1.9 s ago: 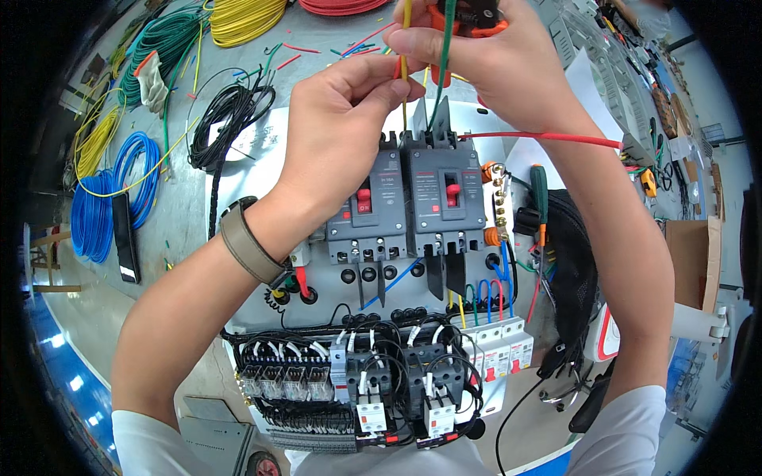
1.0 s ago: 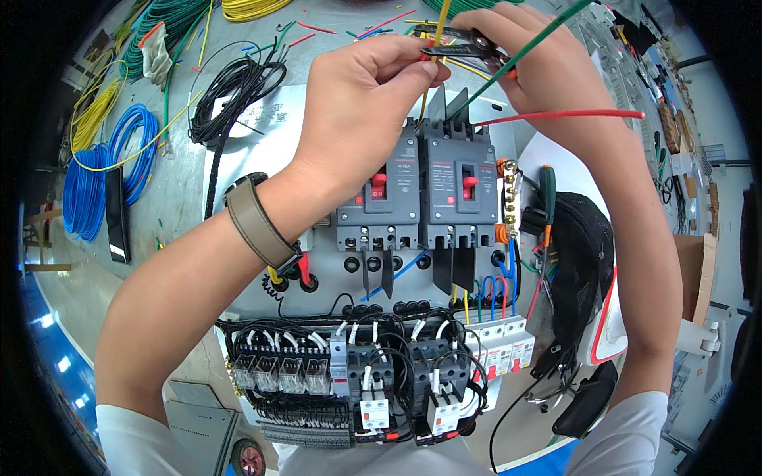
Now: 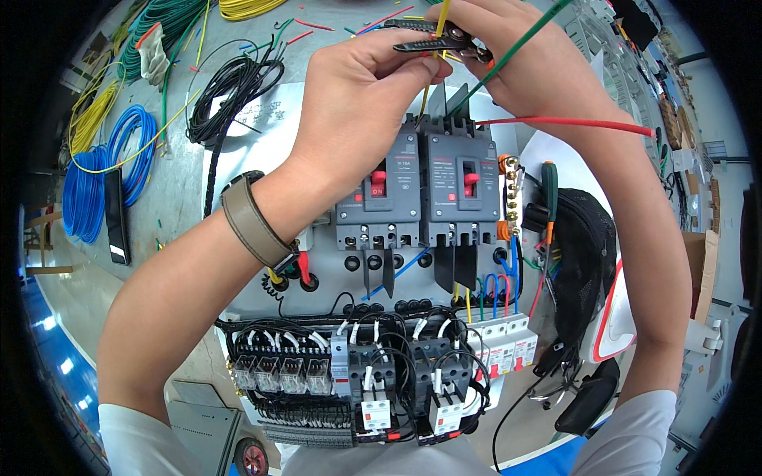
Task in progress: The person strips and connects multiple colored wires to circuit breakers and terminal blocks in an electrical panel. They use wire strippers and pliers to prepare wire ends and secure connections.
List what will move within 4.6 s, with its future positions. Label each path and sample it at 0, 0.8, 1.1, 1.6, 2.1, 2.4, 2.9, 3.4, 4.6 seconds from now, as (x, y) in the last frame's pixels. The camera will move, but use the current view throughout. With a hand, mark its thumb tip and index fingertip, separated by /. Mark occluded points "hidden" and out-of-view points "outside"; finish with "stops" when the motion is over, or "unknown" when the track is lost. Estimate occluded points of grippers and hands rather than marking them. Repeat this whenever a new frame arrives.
orange-handled wire strippers: (469, 46) (535, 44) (544, 48) (558, 42) (555, 49) (553, 53) (578, 52) (507, 63) (574, 45)
yellow wire: (430, 74) (443, 66) (437, 75) (464, 60) (455, 53) (453, 52) (464, 57) stops
green wire: (498, 67) (498, 67) (497, 56) (483, 70) (469, 87) (467, 90) (475, 64) (470, 65) (459, 96)
red wire: (429, 52) (454, 72) stops
left hand: (436, 62)/(448, 45) (441, 72)/(433, 40) (440, 101)/(430, 83) (469, 80)/(460, 74) (465, 70)/(466, 71) (459, 66)/(456, 68) (469, 70)/(469, 74) (468, 75)/(479, 68) (474, 70)/(476, 68)
right hand: (473, 53)/(454, 28) (497, 67)/(491, 58) (487, 90)/(480, 60) (488, 44)/(511, 45) (484, 35)/(503, 31) (487, 33)/(505, 34) (535, 56)/(531, 39) (516, 70)/(501, 37) (523, 56)/(527, 46)

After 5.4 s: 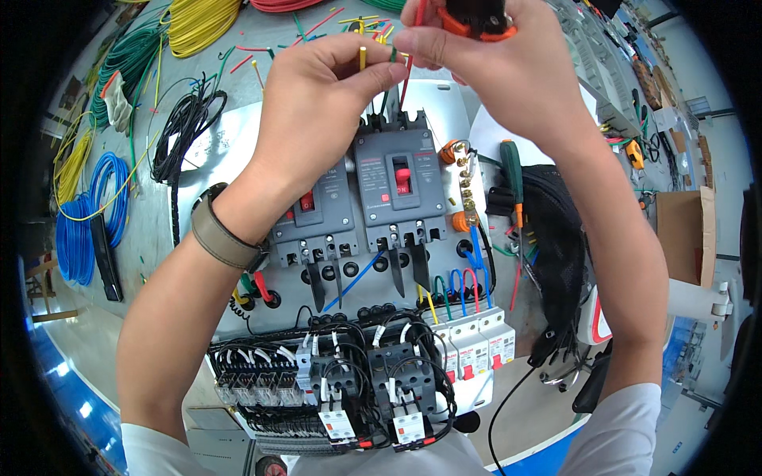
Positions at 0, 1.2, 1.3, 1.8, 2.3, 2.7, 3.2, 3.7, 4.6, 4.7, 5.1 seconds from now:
orange-handled wire strippers: (477, 18) (465, 48) (451, 43) (438, 40) (560, 39) (598, 126) (590, 170) (566, 164) (560, 71) (536, 44) (443, 36)
yellow wire: (362, 59) (371, 63) (370, 63) (374, 65) (376, 67) (363, 86) stops
green wire: (388, 86) (403, 53) (402, 56) (400, 56) (403, 59) (394, 87) stops
red wire: (410, 62) (409, 54) (409, 54) (405, 55) (409, 65) (429, 100) stops
yellow wire: (258, 75) (258, 75) (258, 75) (258, 75) (258, 75) (258, 75) (258, 75) (258, 75) (268, 82) (274, 79) (272, 88)
left hand: (399, 73)/(398, 72) (405, 72)/(409, 67) (405, 72)/(414, 59) (401, 74)/(422, 55) (411, 81)/(413, 60) (312, 142)/(311, 90) (248, 119)/(249, 96) (264, 50)/(271, 50) (287, 87)/(299, 85) (291, 85)/(304, 81) (301, 93)/(310, 75)
right hand: (411, 37)/(428, 33) (470, 61)/(441, 24) (461, 57)/(428, 19) (458, 54)/(435, 24) (517, 41)/(510, 34) (602, 113)/(563, 99) (604, 174)/(561, 137) (565, 177)/(524, 142) (522, 89)/(511, 71) (498, 65)/(490, 46) (425, 45)/(404, 13)

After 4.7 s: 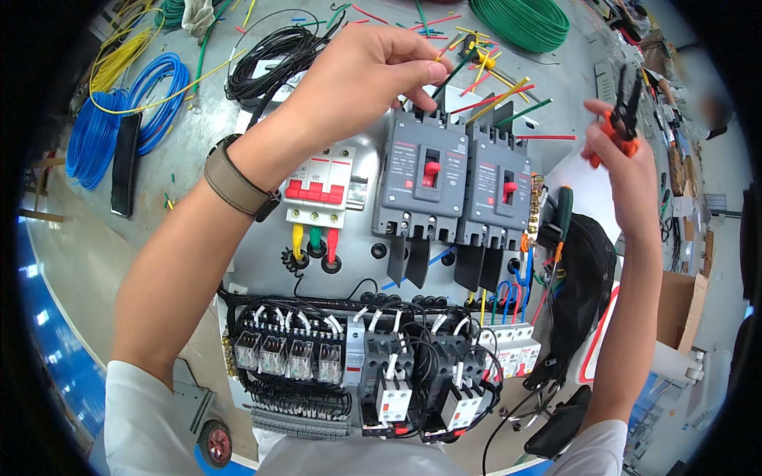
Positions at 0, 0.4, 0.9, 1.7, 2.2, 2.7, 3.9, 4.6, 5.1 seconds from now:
orange-handled wire strippers: (621, 125) (554, 86) (565, 24) (527, 20) (514, 13) (515, 19) (509, 68) (496, 69) (493, 70)
yellow wire: (437, 58) (424, 64) (418, 65) (444, 60) (434, 54) (440, 52) hidden hidden hidden
green wire: (452, 74) (452, 74) (452, 74) (455, 62) (448, 53) (446, 54) (453, 62) stops
left hand: (440, 70)/(443, 71) (442, 81)/(446, 68) (425, 82)/(427, 74) (451, 75)/(457, 80) (446, 68)/(454, 67) (447, 63)/(453, 71) (453, 70)/(456, 75) (449, 76)/(457, 81) (447, 75)/(455, 83)
right hand: (590, 129)/(585, 110) (537, 87)/(530, 53) (508, 43)/(516, 34) (471, 44)/(484, 36) (457, 44)/(473, 43) (459, 42)/(475, 37) (528, 85)/(501, 49) (519, 90)/(483, 48) (514, 92)/(483, 52)

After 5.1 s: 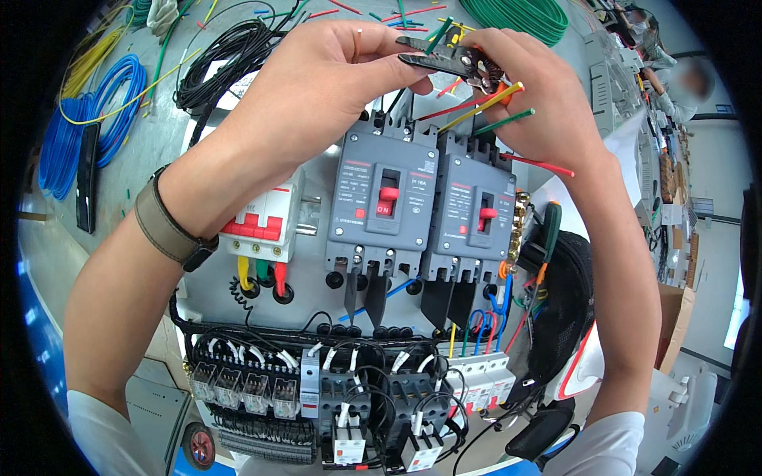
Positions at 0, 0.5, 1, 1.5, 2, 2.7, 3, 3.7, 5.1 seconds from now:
orange-handled wire strippers: (477, 68) (479, 70) (493, 62) (599, 66) (574, 44) (512, 7) (544, 17) (532, 24) (546, 29)
green wire: (425, 57) (422, 59) (414, 80) (422, 66) (412, 48) (426, 89) (428, 72) (437, 69) (443, 71)
red wire: (456, 108) (456, 108) (456, 108) (456, 108) (456, 108) (453, 89) (456, 76) (451, 73) (458, 80)
left hand: (417, 74)/(428, 83) (419, 74)/(426, 86) (426, 71)/(439, 71) (417, 79)/(420, 65) (412, 120)/(417, 71) (434, 100)/(432, 100) (436, 91)/(437, 102) (450, 81)/(459, 89) (453, 84)/(446, 85)
right hand: (502, 94)/(466, 45) (500, 94)/(470, 48) (500, 61)/(498, 34) (556, 73)/(551, 65) (520, 78)/(517, 61) (472, 56)/(466, 36) (493, 55)/(494, 33) (466, 50)/(479, 35) (475, 52)/(493, 46)

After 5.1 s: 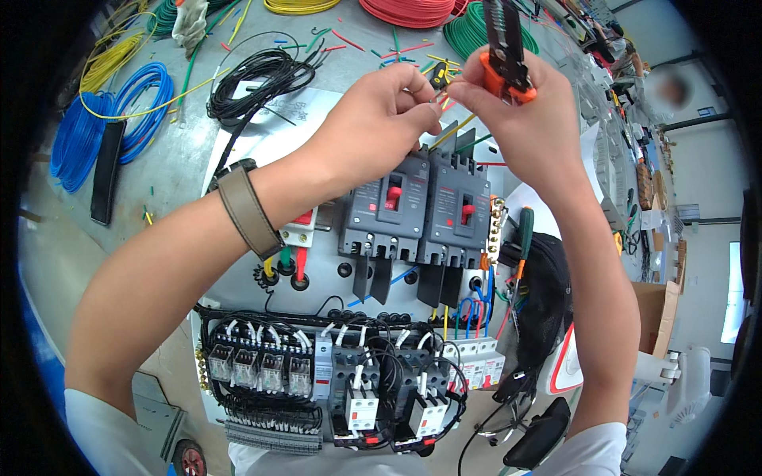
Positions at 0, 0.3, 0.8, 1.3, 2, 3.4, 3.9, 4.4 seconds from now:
orange-handled wire strippers: (507, 67) (509, 64) (539, 59) (488, 110) (454, 121) (463, 116) (580, 112) (568, 174)
red wire: (443, 108) (445, 106) (437, 94) (436, 93) (426, 101) (433, 101) (413, 113) (428, 107)
left hand: (440, 112)/(434, 113) (438, 110)/(427, 113) (435, 108)/(412, 114) (431, 111)/(421, 110) (421, 116)/(415, 105) (427, 111)/(409, 106) (430, 133)/(437, 124) (427, 120)/(436, 113)
right hand: (455, 88)/(468, 83) (456, 85)/(469, 82) (490, 75)/(498, 70) (493, 119)/(482, 91) (474, 138)/(463, 104) (480, 122)/(476, 95) (552, 113)/(547, 105) (538, 179)/(537, 167)

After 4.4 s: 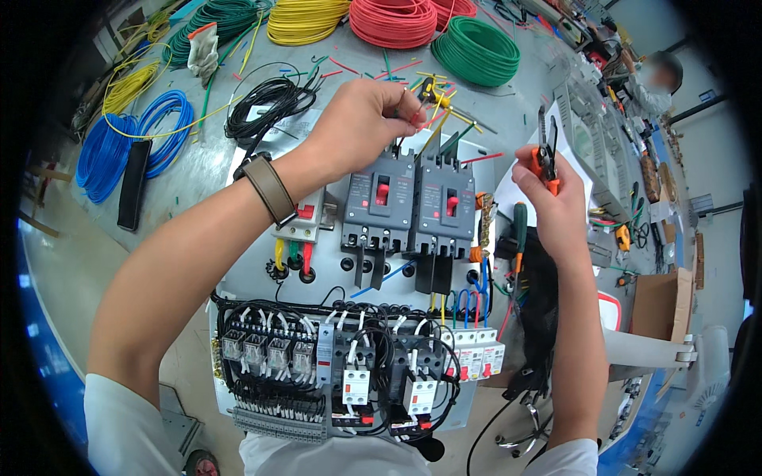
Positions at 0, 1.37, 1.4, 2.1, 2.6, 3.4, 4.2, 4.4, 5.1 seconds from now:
orange-handled wire strippers: (547, 163) (502, 90) (497, 89) (489, 78) (488, 78) (491, 81) (517, 123) (495, 124) (481, 123)
yellow wire: (435, 132) (435, 132) (436, 132) (429, 127) (428, 128) (428, 132) (445, 120) (443, 121) (435, 125)
red wire: (411, 119) (425, 124) (425, 124) (430, 116) (432, 111) (434, 111) hidden hidden hidden
left hand: (411, 130)/(418, 123) (426, 132)/(424, 127) (427, 132)/(425, 127) (433, 127)/(434, 124) (442, 124)/(448, 132) (444, 122)/(448, 130) (446, 125)/(449, 128) (445, 127)/(449, 131) (438, 129)/(448, 134)
right hand: (518, 171)/(518, 162) (469, 115)/(470, 98) (463, 117)/(465, 99) (446, 103)/(456, 98) (449, 104)/(460, 101) (447, 103)/(459, 101) (504, 128)/(507, 111) (497, 134)/(488, 108) (482, 135)/(471, 106)

